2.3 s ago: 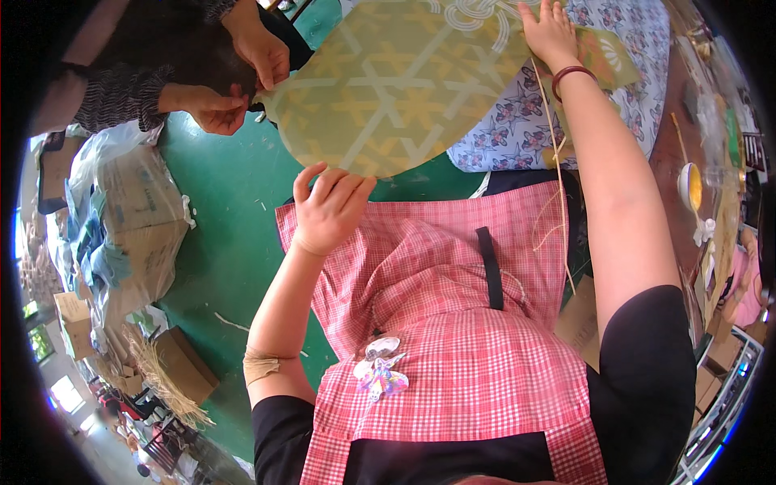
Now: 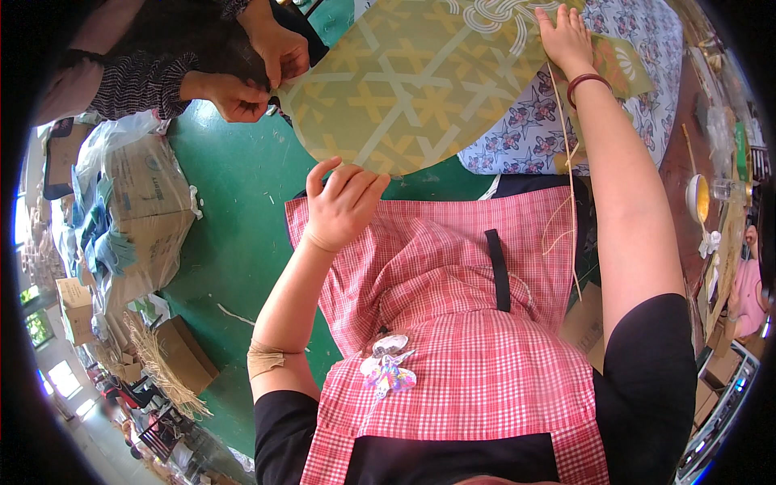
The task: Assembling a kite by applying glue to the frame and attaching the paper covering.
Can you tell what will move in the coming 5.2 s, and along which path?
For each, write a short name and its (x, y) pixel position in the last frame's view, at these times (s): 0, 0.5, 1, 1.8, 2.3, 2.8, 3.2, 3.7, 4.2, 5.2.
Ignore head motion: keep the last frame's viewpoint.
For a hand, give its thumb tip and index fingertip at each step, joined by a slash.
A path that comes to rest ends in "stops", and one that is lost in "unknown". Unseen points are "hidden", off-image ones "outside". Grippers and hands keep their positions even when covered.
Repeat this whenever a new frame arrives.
green patterned kite with bamboo frame: (430, 67) (431, 65) (432, 67) (447, 60) (444, 46) (441, 48) (428, 61) (433, 54) (437, 47) (436, 47)
left hand: (373, 188)/(384, 176) (373, 186)/(385, 178) (375, 187)/(384, 177) (370, 187)/(380, 181) (516, 88)/(528, 33) (518, 173)/(531, 102) (470, 212)/(446, 130) (388, 191)/(328, 143) (426, 147)/(361, 78) (546, 136)/(524, 67)

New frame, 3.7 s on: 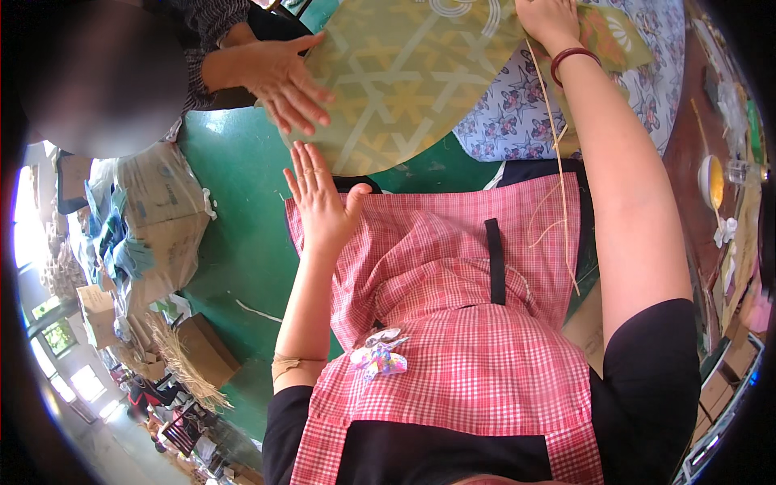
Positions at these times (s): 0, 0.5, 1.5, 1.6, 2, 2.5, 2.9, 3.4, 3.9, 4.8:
green patterned kite with bamboo frame: (415, 43) (419, 36) (417, 36) (415, 38) (416, 40) (419, 31) (421, 23) (423, 20) (429, 15) (443, 9)
left hand: (373, 187)/(312, 145) (391, 143)/(320, 83) (535, 119)/(505, 47) (526, 148)/(496, 70) (385, 197)/(328, 151) (398, 199)/(339, 152) (266, 176)/(243, 161) (402, 35)/outside outside/(309, 13) outside

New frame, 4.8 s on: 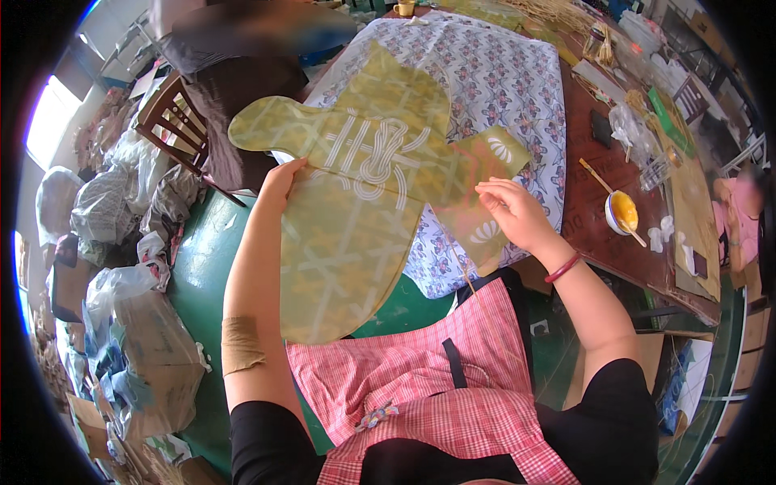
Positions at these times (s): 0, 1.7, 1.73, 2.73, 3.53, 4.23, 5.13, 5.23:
green patterned kite with bamboo frame: (370, 188) (263, 4) (288, 9) (433, 162) (426, 183) (427, 144) (425, 153) (423, 149)
left hand: (303, 158)/(308, 166) (232, 358)/(138, 331) (261, 358)/(169, 336) (353, 257)/(365, 257) (352, 262)/(368, 250) (333, 267)/(349, 255) (326, 293)/(350, 283) (346, 306)/(369, 296)
right hand: (486, 196)/(484, 190) (507, 98)/(476, 104) (515, 113)/(485, 116) (478, 221)/(467, 221) (422, 276)/(410, 253) (460, 63)/(470, 63) (453, 146)/(466, 124) (448, 154)/(460, 126)

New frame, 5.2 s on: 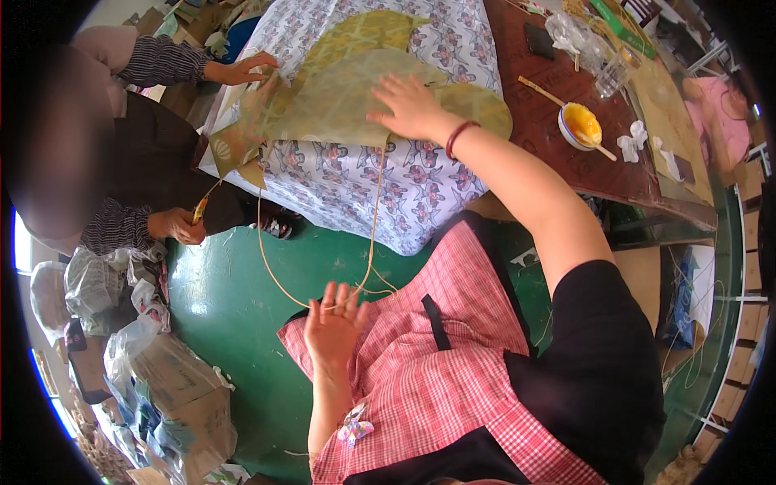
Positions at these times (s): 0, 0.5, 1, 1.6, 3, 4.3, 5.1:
green patterned kite with bamboo frame: (339, 119) (342, 113) (330, 110) (314, 121) (309, 127) (294, 157) (292, 164)
wooden-handled glue brush: (599, 148) (599, 148) (587, 140) (601, 120) (610, 147) (364, 190) (355, 207)
left hand: (310, 300)/(329, 283) (334, 301)/(346, 285) (300, 308)/(301, 293) (281, 318)/(289, 307) (278, 319)/(287, 312) (291, 328)/(292, 325) (301, 327)/(300, 324)
right hand: (371, 114)/(379, 80) (372, 93)/(383, 74) (594, 154)/(597, 141) (611, 125)/(611, 126) (620, 157)/(620, 152) (391, 197)/(387, 190) (380, 202)/(375, 199)

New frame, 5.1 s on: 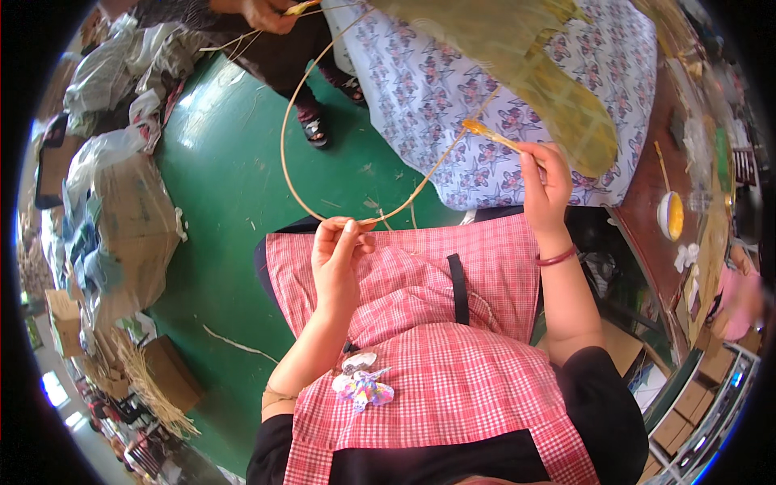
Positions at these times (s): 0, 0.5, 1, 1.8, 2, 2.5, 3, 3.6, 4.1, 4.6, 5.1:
green patterned kite with bamboo frame: (467, 48) (466, 56) (478, 64) (463, 62) (461, 51) (453, 43) (452, 57) (477, 67) (492, 74) (496, 75) (476, 71)
wooden-handled glue brush: (496, 137) (462, 188) (463, 177) (469, 182) (455, 192) (439, 191) (429, 192) (453, 221) (454, 196) (452, 215) (377, 201)
left hand: (349, 226)/(348, 222) (351, 222)/(358, 220) (332, 218)/(348, 215) (343, 218)/(359, 217) (344, 219)/(357, 216) (337, 208)/(342, 200) (337, 208)/(339, 200) (334, 207)/(336, 199) (327, 206)/(331, 199) (327, 206)/(331, 199) (326, 208)/(324, 190)
right hand: (529, 153)/(525, 147) (497, 210)/(492, 201) (488, 210)/(485, 200) (507, 199)/(498, 194) (494, 205)/(484, 201) (483, 194)/(473, 194) (478, 194)/(467, 194) (496, 209)/(485, 212) (496, 196)/(484, 199) (498, 207)/(488, 212) (438, 197)/(422, 200)

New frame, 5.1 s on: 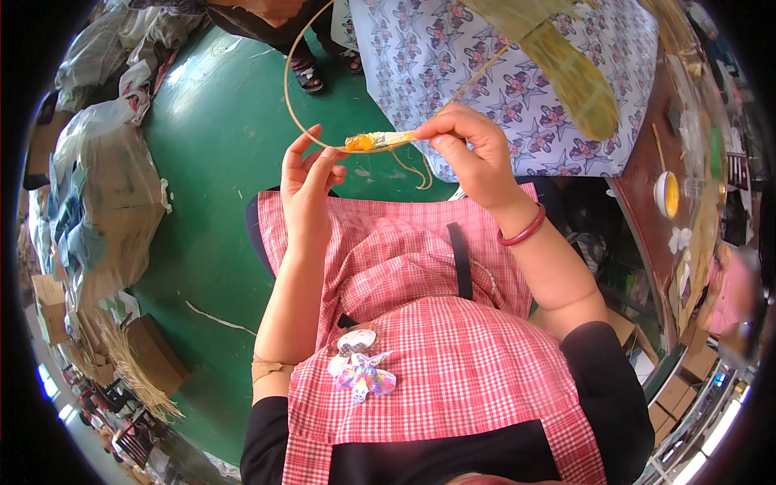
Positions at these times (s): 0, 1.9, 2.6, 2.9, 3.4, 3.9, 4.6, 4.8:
green patterned kite with bamboo frame: (491, 24) outside outside outside outside outside outside outside
wooden-handled glue brush: (383, 139) (681, 211) (669, 227) (662, 222) (531, 94) (335, 76) (323, 76) (337, 95)
left hand: (326, 149)/(323, 133) (278, 136)/(289, 122) (285, 132)/(297, 121) (276, 143)/(284, 130) (322, 140)/(323, 130) (334, 139)/(334, 132) (334, 144)/(324, 122) (338, 144)/(327, 124)
right hand: (449, 139)/(433, 141) (682, 213)/(682, 213) (677, 246)/(673, 244) (671, 245)/(669, 240) (591, 115)/(581, 104) (376, 44)/(367, 48) (369, 45)/(358, 53) (362, 49)/(352, 58)

